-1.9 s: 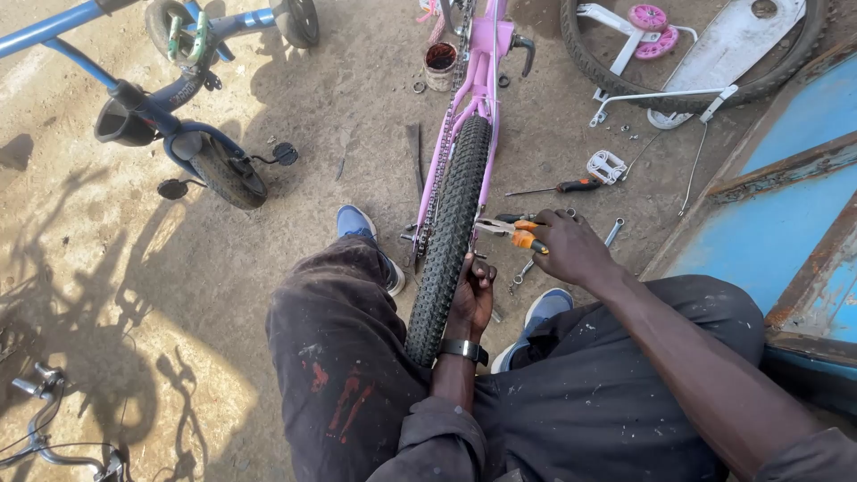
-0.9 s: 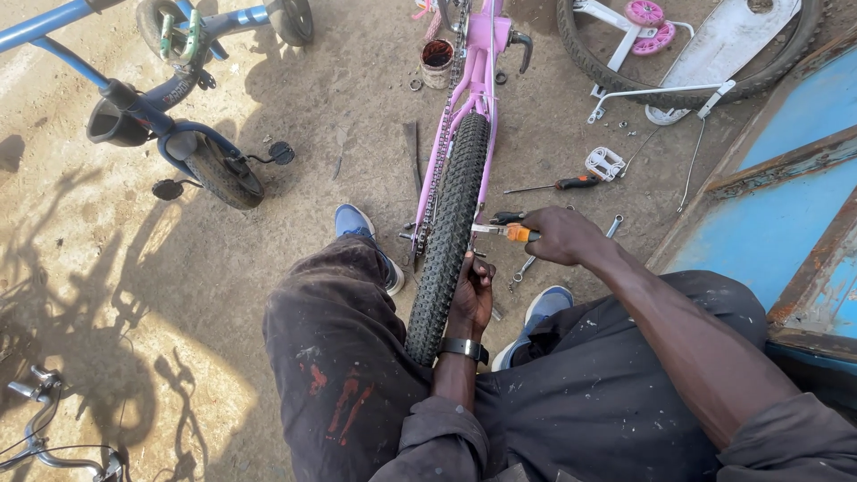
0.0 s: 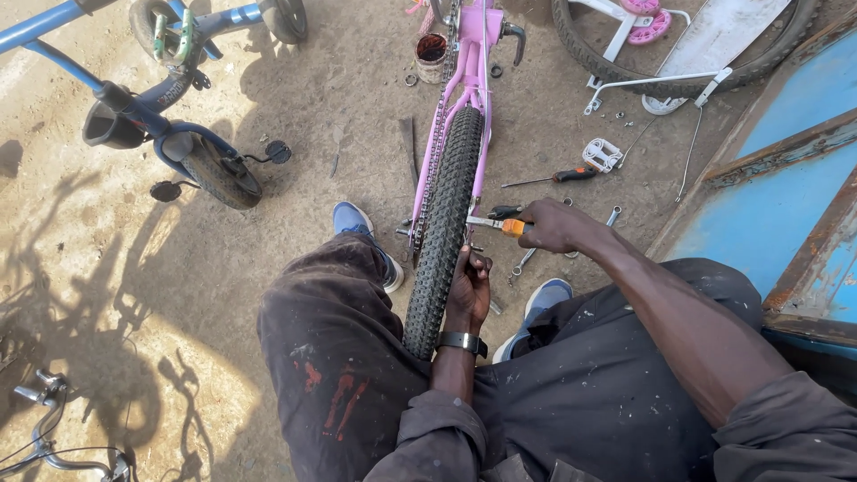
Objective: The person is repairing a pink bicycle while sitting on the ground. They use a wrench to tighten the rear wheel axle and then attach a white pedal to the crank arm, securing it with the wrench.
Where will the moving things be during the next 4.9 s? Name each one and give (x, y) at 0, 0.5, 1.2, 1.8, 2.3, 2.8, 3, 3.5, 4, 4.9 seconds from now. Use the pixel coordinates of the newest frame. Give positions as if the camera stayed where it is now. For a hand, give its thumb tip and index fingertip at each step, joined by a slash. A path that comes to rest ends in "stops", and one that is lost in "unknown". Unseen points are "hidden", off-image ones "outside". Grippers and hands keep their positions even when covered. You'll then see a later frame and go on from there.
orange-handled pliers: (510, 226) (508, 227) (511, 233) (526, 234) (531, 223) (546, 221) stops
pink bicycle: (463, 131) (463, 131) (463, 131) (463, 131) (469, 115) (481, 118) (483, 115) (478, 96) (483, 104) (488, 107)
left hand: (467, 252)/(475, 242) (465, 251)/(466, 240) (468, 255)/(465, 243) (490, 274)/(502, 255) (465, 281)/(447, 256) (433, 340)/(425, 298) (450, 355)/(426, 306) (416, 189)/(416, 184) (449, 135)/(464, 139) (466, 127)/(472, 153)
right hand: (530, 248)/(535, 248) (526, 247)/(526, 233) (529, 249)/(531, 241) (530, 243)/(539, 246) (515, 237)/(523, 234) (506, 225)/(500, 230) (502, 203)/(484, 195) (524, 108)/(517, 112) (497, 105)/(493, 115) (514, 118)/(501, 125)

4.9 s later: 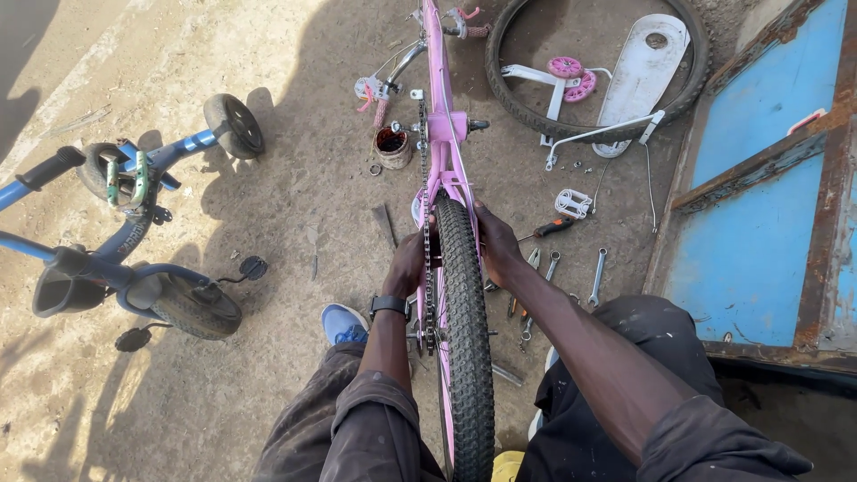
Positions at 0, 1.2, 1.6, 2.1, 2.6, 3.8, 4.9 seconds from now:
long offset ring wrench: (545, 281) (545, 281) (545, 281) (545, 281) (536, 288) (517, 374) (512, 357)
left hand: (431, 219)/(442, 240) (424, 225)/(433, 245) (424, 222)/(432, 245) (425, 227)/(435, 247) (422, 222)/(429, 247) (426, 237)/(432, 249) (421, 228)/(426, 239)
right hand: (478, 206)/(465, 210) (487, 328)/(483, 340) (485, 323)/(471, 334) (485, 325)/(471, 339) (527, 309)/(524, 313) (503, 340)/(498, 337) (491, 333)/(483, 322)

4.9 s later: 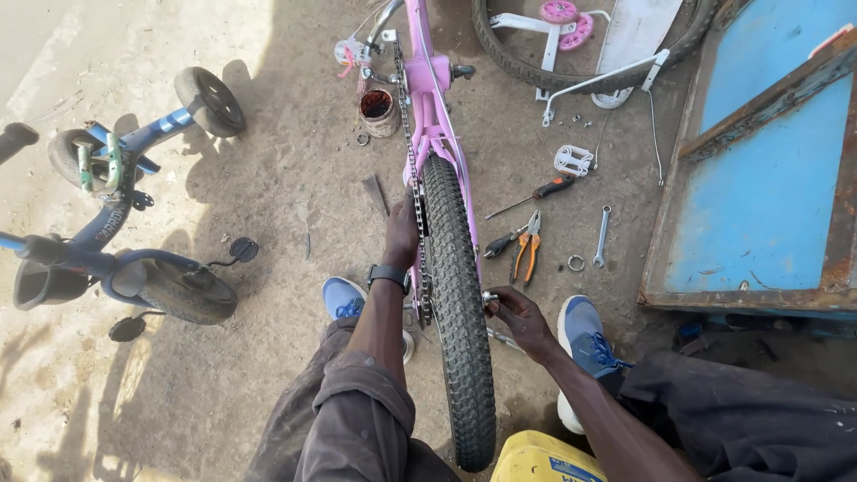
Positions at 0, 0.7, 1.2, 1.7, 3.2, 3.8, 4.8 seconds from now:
long offset ring wrench: (516, 325) (524, 376) (508, 331) (523, 370) (510, 351) (567, 298) (383, 417)
left hand: (410, 198)/(417, 209) (415, 184)/(426, 210) (410, 191)/(419, 210) (412, 191)/(419, 215) (413, 193)/(421, 219) (373, 226)/(376, 225) (375, 364)/(393, 359)
right hand: (492, 303)/(483, 292) (497, 293)/(487, 307) (502, 296)/(488, 302) (510, 294)/(499, 314) (498, 297)/(491, 325) (560, 199)/(542, 215) (532, 442)/(518, 419)

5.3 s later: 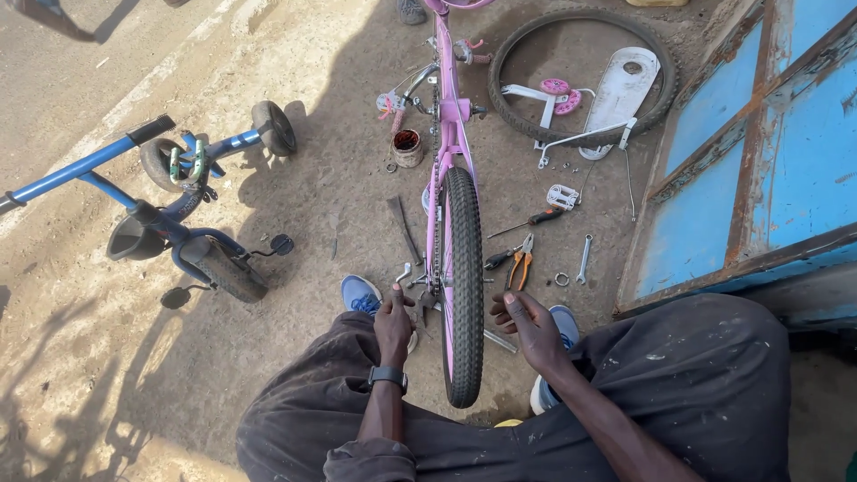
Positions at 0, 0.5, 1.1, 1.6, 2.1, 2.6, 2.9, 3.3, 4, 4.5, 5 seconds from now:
long offset ring wrench: (399, 321) (398, 330) (409, 331) (409, 336) (408, 339) (397, 301) (457, 249) (515, 259) (489, 233) stops
left hand: (397, 288)/(412, 307) (395, 287)/(410, 306) (408, 287)/(415, 293) (399, 278)/(417, 289) (416, 284)/(427, 303) (380, 237)/(390, 259) (379, 197)/(419, 193) (419, 173)/(442, 193) (437, 161)/(453, 190) (435, 161)/(443, 191) (436, 167)/(450, 193)
right hand: (511, 298)/(496, 297) (473, 392)/(472, 367) (486, 335)/(484, 332) (467, 327)/(468, 294) (509, 274)/(506, 278) (510, 213)/(497, 214) (452, 258)/(443, 237) (508, 252)/(496, 257) (490, 234)/(464, 242) (484, 234)/(460, 240) (487, 235)/(464, 247)

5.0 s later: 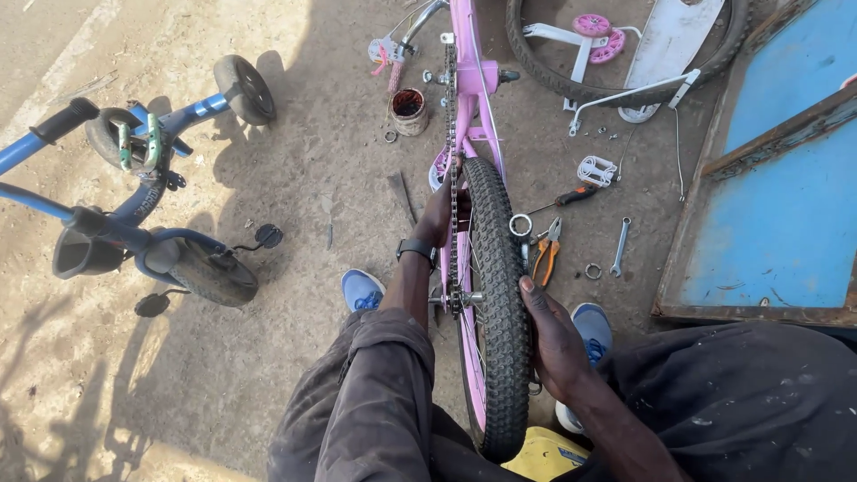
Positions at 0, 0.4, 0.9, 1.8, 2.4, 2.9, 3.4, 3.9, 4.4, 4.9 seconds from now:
long offset ring wrench: (528, 288) (538, 304) (536, 306) outside outside outside outside outside outside (421, 398)
pink bicycle: (475, 163) (477, 166) (476, 165) (813, 186) (537, 300) stops
left hand: (449, 166)/(467, 198) (436, 271)/(434, 288) (442, 290)/(447, 303) outside/(840, 445) outside unknown
right hand: (527, 286)/(495, 294) (522, 279)/(515, 255) (516, 289)/(516, 270) outside outside outside outside outside outside (419, 371)/(424, 358)

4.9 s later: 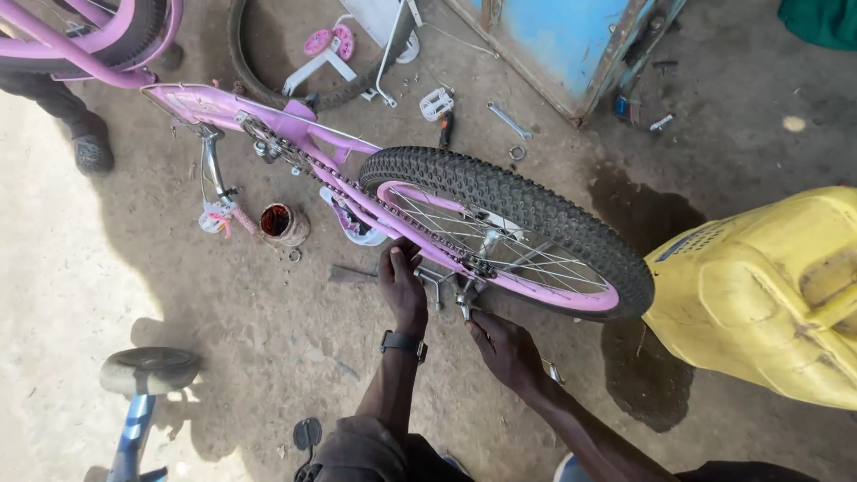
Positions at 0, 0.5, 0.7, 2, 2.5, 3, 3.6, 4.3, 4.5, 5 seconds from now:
long offset ring wrench: (506, 341) (492, 342) (493, 352) (536, 337) (480, 347) (535, 340) (489, 346) (531, 355) (530, 357) (531, 337)
pink bicycle: (355, 181) (364, 186) (359, 196) stops
left hand: (394, 249)/(405, 238) (366, 220)/(406, 215) (360, 216)/(401, 211) (353, 211)/(397, 222) (352, 211)/(396, 217) (349, 207)/(397, 210) (351, 204)/(398, 208) (357, 208)/(396, 217) (355, 210)/(395, 220) (351, 216)/(394, 227)
right hand: (474, 323)/(466, 314) (470, 326)/(471, 339) (473, 333)/(477, 345) (482, 318)/(478, 315) (463, 323)/(461, 321) (479, 314)/(479, 309) (458, 330)/(454, 326) (474, 337)/(480, 341) (474, 331)/(482, 337) (477, 317)/(477, 316)

